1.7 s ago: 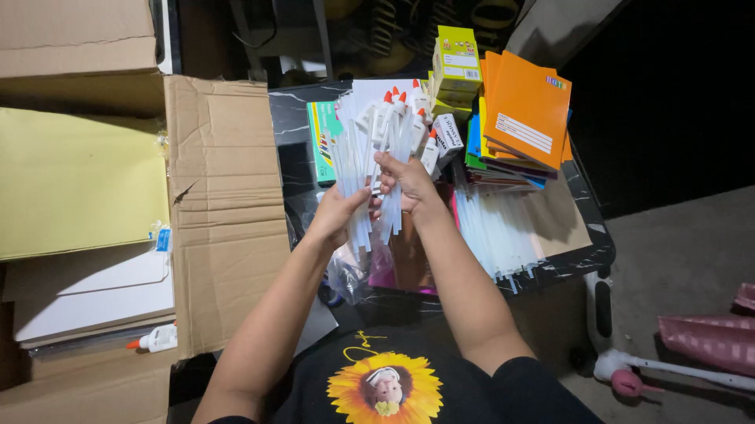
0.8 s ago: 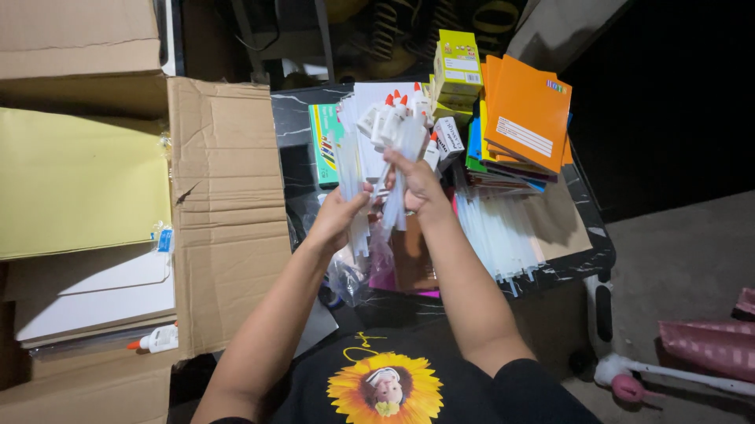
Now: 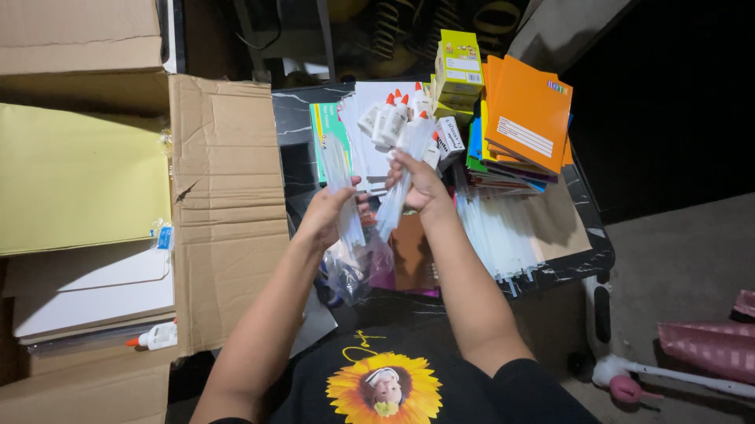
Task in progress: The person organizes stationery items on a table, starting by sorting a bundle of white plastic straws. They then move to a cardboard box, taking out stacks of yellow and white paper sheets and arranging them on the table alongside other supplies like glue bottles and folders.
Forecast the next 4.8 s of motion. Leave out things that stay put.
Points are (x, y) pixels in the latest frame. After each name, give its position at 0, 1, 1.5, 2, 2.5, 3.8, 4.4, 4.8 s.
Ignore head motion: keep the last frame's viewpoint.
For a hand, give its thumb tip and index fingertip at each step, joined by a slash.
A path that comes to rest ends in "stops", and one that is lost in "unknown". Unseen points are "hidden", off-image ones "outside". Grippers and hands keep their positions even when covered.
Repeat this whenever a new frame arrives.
bundle of translucent white sticks: (342, 191) (349, 192) (358, 188) (355, 188) (344, 200) (356, 198) hidden hidden
left hand: (353, 188)/(359, 181) (358, 189)/(367, 183) (372, 195)/(379, 188) (368, 192)/(376, 190) (352, 187)/(358, 184) (369, 195)/(375, 204) (377, 194)/(379, 215) (398, 193)/(408, 207)
right hand: (397, 153)/(396, 154) (386, 161)/(383, 164) (381, 158)/(378, 171) (380, 161)/(379, 168) (405, 154)/(404, 163) (381, 168)/(376, 170) (383, 166)/(382, 160) (406, 151)/(409, 143)

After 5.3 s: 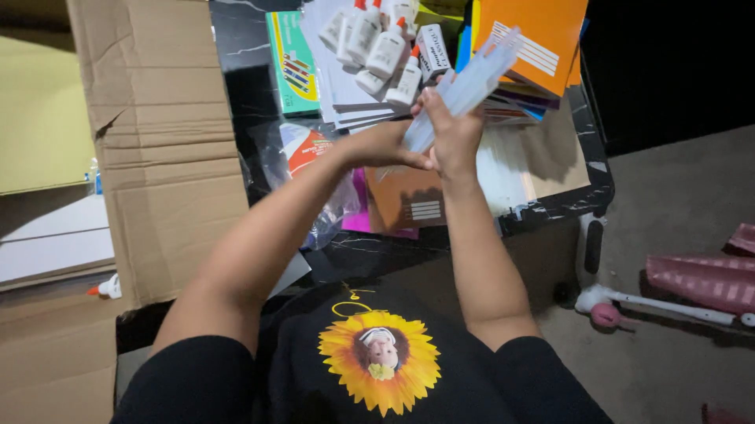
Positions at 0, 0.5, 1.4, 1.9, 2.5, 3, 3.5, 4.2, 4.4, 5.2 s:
clear plastic bag with red label: (302, 165) (302, 165) (302, 165) (298, 169) (295, 145) (325, 135) (315, 134) (323, 138) (333, 137) (321, 141)
bundle of translucent white sticks: (460, 94) (424, 142) (414, 131) (398, 128) (354, 170) (357, 173) hidden hidden hidden hidden
left hand: (429, 169)/(427, 144) (411, 161)/(405, 145) (360, 189)/(363, 172) (283, 150)/(292, 138) (275, 94)/(266, 82) (290, 143)/(302, 97) (355, 186)/(366, 143) (289, 132)/(285, 94) (294, 130)/(288, 94) (284, 134)/(279, 101)
right hand: (429, 92)/(441, 78) (399, 146)/(411, 125) (391, 139)/(393, 141) (371, 138)/(372, 137) (352, 210)/(346, 192) (376, 202)/(373, 184) (345, 139)/(336, 151) (460, 137)/(468, 130) (476, 168)/(516, 154) (471, 167)/(491, 158)

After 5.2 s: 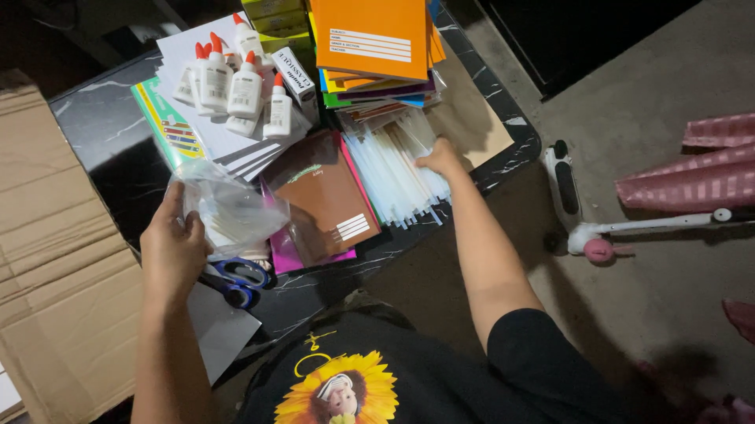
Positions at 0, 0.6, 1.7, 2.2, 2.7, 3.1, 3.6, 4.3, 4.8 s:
clear plastic bag with red label: (234, 210) (233, 212) (233, 199) (228, 209) (215, 208) (216, 201) (244, 211) stops
bundle of translucent white sticks: (422, 153) (438, 154) (406, 166) (357, 169) hidden hidden hidden hidden hidden
left hand: (197, 213)/(181, 182) (202, 215)/(185, 184) (242, 192)/(248, 169) (265, 191)/(268, 156) (271, 186)/(270, 180) (270, 171)/(265, 171) (316, 179)/(318, 161) (403, 182)/(364, 173) (391, 178)/(385, 180)
right hand: (416, 164)/(432, 148) (431, 162)/(436, 156) (402, 191)/(397, 170) (299, 197)/(300, 189) (252, 228)/(244, 217) (260, 197)/(264, 194) (390, 149)/(393, 133) (406, 166)/(420, 161) (411, 171)/(410, 166)

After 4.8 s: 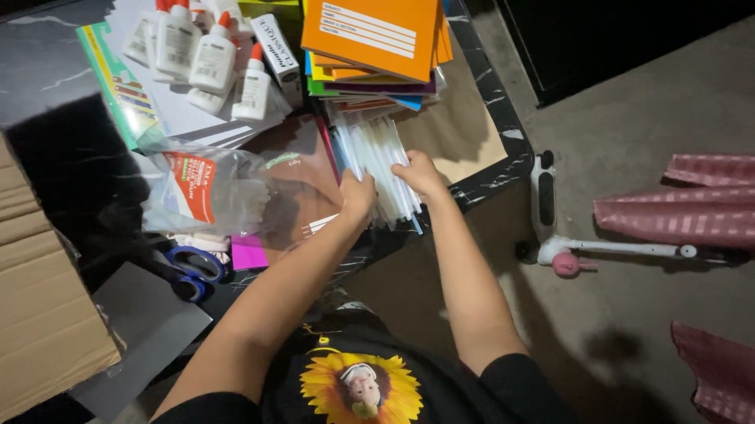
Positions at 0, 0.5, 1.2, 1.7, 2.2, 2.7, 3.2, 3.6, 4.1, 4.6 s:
bundle of translucent white sticks: (377, 171) (359, 159) (288, 210) (251, 180) hidden hidden hidden hidden hidden hidden
bundle of translucent white sticks: hidden hidden hidden hidden (359, 157) (375, 167) (376, 166) (369, 165) (350, 161) (285, 209)
left hand: (370, 173)/(364, 172) (363, 169)/(366, 170) (298, 208)/(307, 202) (225, 185)/(250, 169) (260, 180)/(285, 174) (395, 186)/(364, 172) (384, 187)/(354, 173) (376, 184)/(367, 178) (357, 171)/(335, 148) (314, 197)/(309, 198)
right hand: (391, 168)/(392, 163) (364, 177)/(364, 162) (307, 236)/(281, 209) (236, 183)/(232, 167) (285, 189)/(270, 166) (399, 184)/(404, 164) (390, 185)/(400, 162) (386, 180)/(389, 166) (361, 178)/(354, 157) (336, 229)/(315, 215)

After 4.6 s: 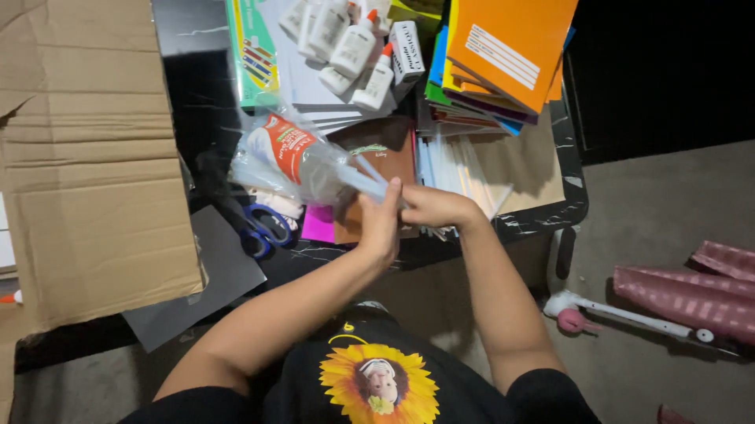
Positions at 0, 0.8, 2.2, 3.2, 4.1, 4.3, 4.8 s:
bundle of translucent white sticks: (368, 185) (350, 174) hidden hidden hidden hidden hidden
bundle of translucent white sticks: hidden hidden (441, 167) (444, 163) (433, 163) (381, 170) (304, 133)
left hand: (391, 182)/(381, 183) (368, 169)/(359, 169) (315, 142)/(337, 146) (441, 174)/(428, 170) (419, 174)/(414, 168) (390, 184)/(389, 180) (308, 128)/(316, 126)
right hand: (400, 216)/(382, 199) (376, 198)/(367, 179) (339, 138)/(337, 125) (442, 169)/(446, 165) (440, 185)/(437, 174) (397, 187)/(390, 173) (316, 130)/(315, 121)

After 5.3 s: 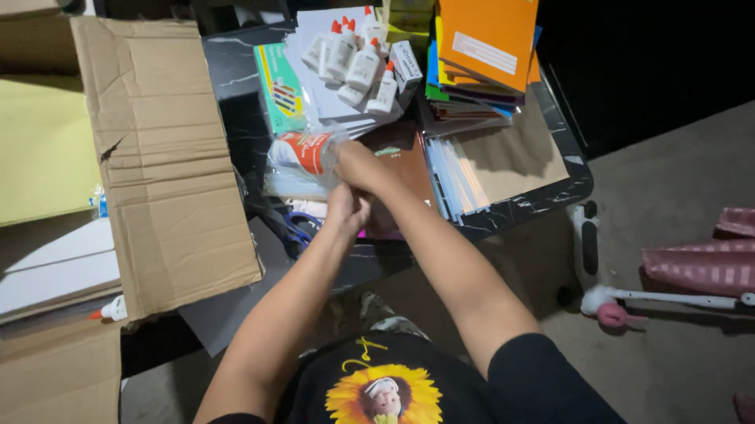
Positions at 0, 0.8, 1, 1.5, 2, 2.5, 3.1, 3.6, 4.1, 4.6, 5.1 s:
bundle of translucent white sticks: (455, 177) (455, 177) (455, 177) (382, 185) (371, 186) (376, 197) (357, 199) (288, 223) (269, 208) (269, 201) hidden
left hand: (354, 174)/(359, 168) (290, 178)/(305, 179) (348, 188)/(351, 191) (396, 201)/(365, 193) (378, 201)/(368, 198) (381, 203)/(385, 202) (363, 228)/(359, 219) (310, 237)/(303, 226) (278, 209)/(276, 199) (272, 205)/(286, 203) (293, 211)/(297, 211)
right hand: (336, 168)/(334, 154) (333, 165)/(333, 156) (382, 174)/(389, 172) (392, 196)/(412, 185) (376, 198)/(383, 190) (378, 204)/(374, 196) (364, 222)/(362, 210) (304, 231)/(296, 211) (276, 208)/(274, 201) (268, 176)/(266, 170) (329, 186)/(322, 175)

